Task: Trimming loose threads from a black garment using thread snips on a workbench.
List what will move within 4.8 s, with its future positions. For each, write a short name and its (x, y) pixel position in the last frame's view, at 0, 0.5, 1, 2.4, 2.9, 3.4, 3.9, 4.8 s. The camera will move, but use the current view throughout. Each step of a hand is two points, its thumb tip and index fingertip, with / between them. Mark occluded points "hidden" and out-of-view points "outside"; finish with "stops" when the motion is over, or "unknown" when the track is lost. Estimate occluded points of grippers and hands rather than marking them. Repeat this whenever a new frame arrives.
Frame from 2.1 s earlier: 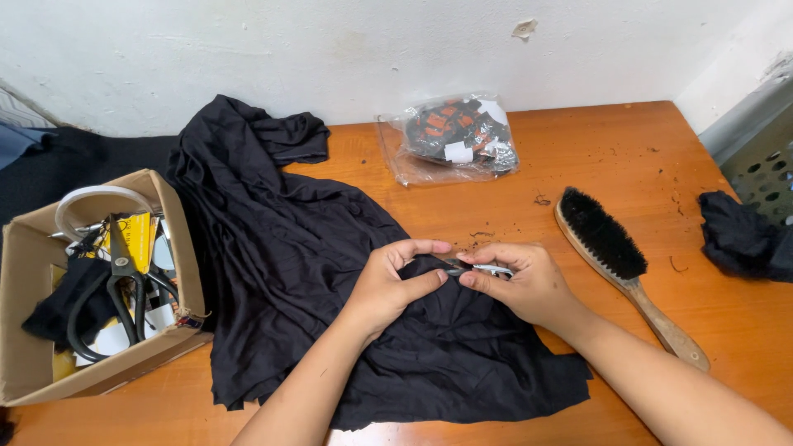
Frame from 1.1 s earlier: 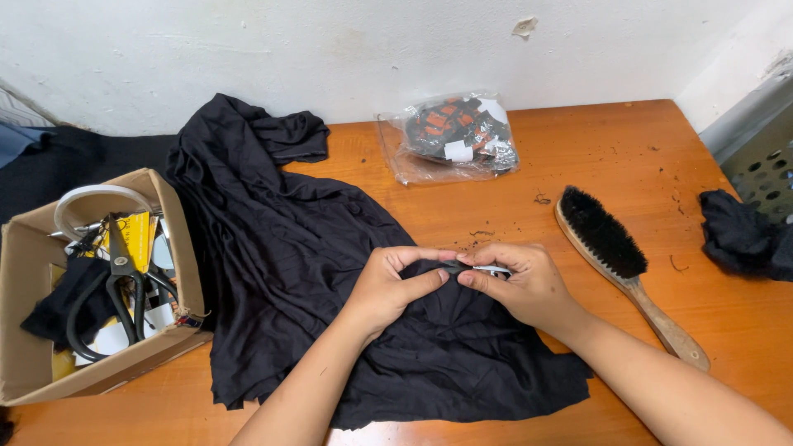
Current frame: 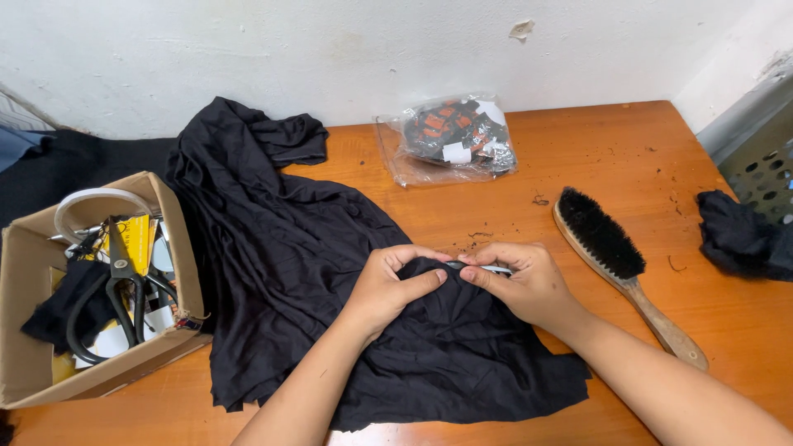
left hand: (448, 273)/(451, 254) (449, 272)/(453, 262) (452, 272)/(456, 264) (457, 269)/(459, 257) (454, 272)/(458, 262) (456, 275)/(460, 266) (456, 279)/(460, 269) (458, 283)/(464, 271)
right hand: (460, 266)/(462, 267) (452, 274)/(461, 265) (457, 269)/(463, 270) (460, 268)/(463, 268) (458, 273)/(464, 265) (454, 272)/(465, 276) (452, 278)/(461, 269) (457, 283)/(461, 278)

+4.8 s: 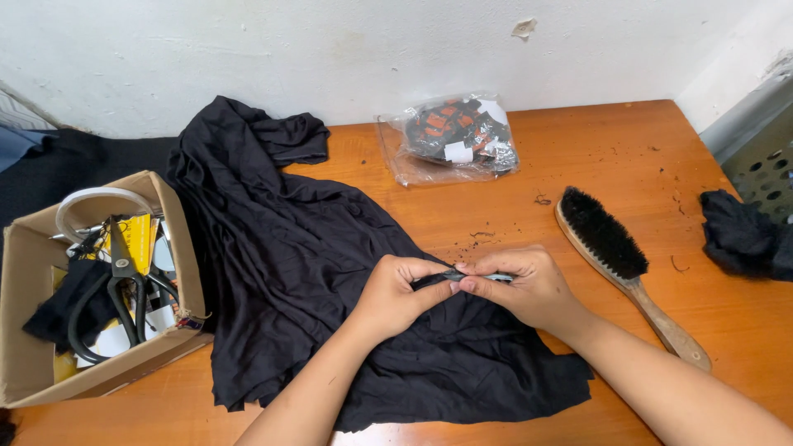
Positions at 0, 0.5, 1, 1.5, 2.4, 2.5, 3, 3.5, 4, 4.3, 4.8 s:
small thread snips: (480, 276) (480, 277) (480, 278) (477, 255) (528, 240) (513, 252) (516, 256) (509, 260) stops
left hand: (460, 283)/(466, 272) (462, 284)/(467, 273) (466, 288)/(470, 281) (464, 285)/(468, 272) (454, 278)/(455, 278) (455, 281)/(465, 278) (422, 255)/(422, 238) (438, 254)/(451, 262) (433, 248)/(450, 262) (419, 242)/(430, 252) (386, 218)/(398, 235)
right hand: (459, 283)/(463, 278) (454, 282)/(460, 273) (457, 284)/(463, 279) (483, 257)/(476, 247) (506, 232)/(487, 247) (483, 260)/(483, 266) (475, 281)/(513, 269) (463, 286)/(500, 276) (463, 283)/(506, 281) stops

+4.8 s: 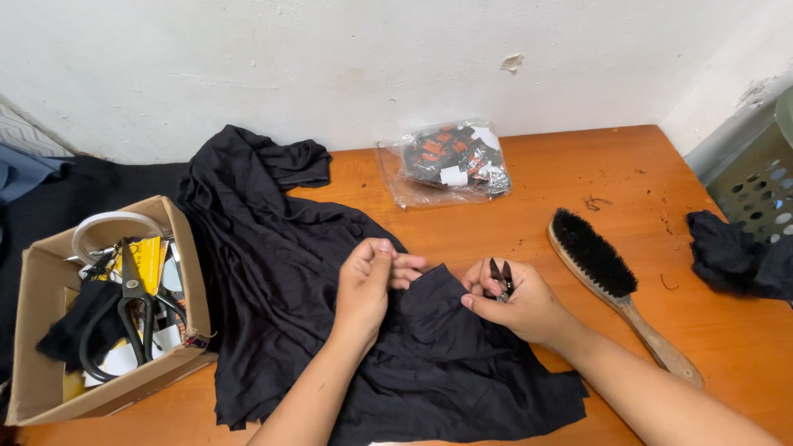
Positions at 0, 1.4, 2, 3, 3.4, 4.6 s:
small thread snips: (503, 280) (492, 287) (479, 300) (482, 312) stops
left hand: (385, 241)/(396, 257) (430, 269)/(440, 275) (444, 290)/(444, 271) (444, 289)/(437, 286) (450, 291)/(436, 288) (450, 294)/(440, 289)
right hand: (463, 299)/(498, 297) (497, 262)/(478, 284) (475, 275)/(470, 308) (471, 285)/(448, 307) (472, 283)/(463, 317) (471, 285)/(460, 317)

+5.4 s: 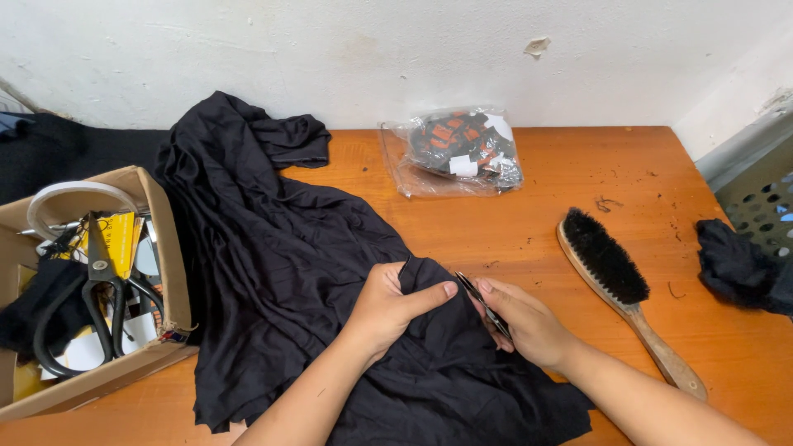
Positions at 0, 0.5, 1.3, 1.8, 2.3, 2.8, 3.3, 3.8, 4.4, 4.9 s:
left hand: (454, 288)/(440, 299) (460, 297)/(449, 306) (461, 297)/(429, 312) (460, 299)/(450, 308) (460, 298)/(435, 311) (461, 299)/(438, 312) (462, 299)/(444, 312) (464, 299)/(452, 310) (464, 302)/(446, 312) (455, 293)/(447, 305)

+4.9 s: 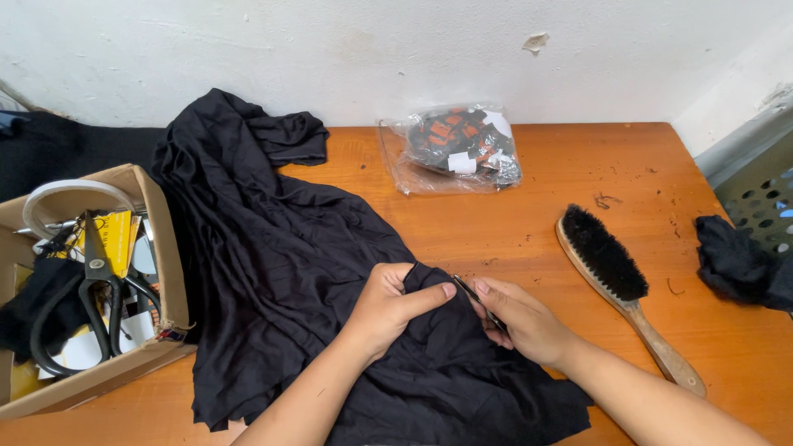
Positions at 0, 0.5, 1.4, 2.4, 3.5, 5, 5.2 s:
left hand: (453, 290)/(446, 302) (462, 298)/(424, 317) (446, 279)/(451, 292) (452, 285)/(445, 302) (456, 291)/(438, 310) (453, 291)/(445, 311) (453, 291)/(448, 310)

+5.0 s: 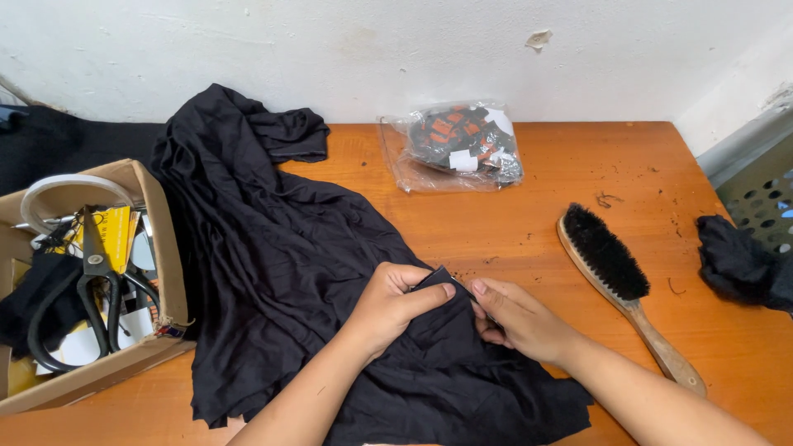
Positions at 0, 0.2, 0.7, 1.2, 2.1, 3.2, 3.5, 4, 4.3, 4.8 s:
small thread snips: (481, 307) (481, 307) (484, 311) (483, 312) (483, 314) (482, 313) (480, 312) (479, 310) (475, 304) (535, 246)
left hand: (454, 289)/(446, 309) (454, 290)/(449, 308) (456, 291)/(458, 304) (457, 293)/(461, 305) (459, 295)/(467, 301) (461, 296)/(467, 309) (462, 299)/(459, 318) (464, 299)/(465, 315) (466, 305)/(476, 312) (413, 245)/(422, 237)
right hand: (476, 282)/(487, 319) (477, 283)/(488, 318) (474, 283)/(481, 320) (474, 282)/(479, 320) (475, 283)/(479, 322) (473, 281)/(480, 320) (476, 283)/(476, 320) (477, 283)/(480, 319) (476, 282)/(481, 320) (548, 226)/(524, 254)

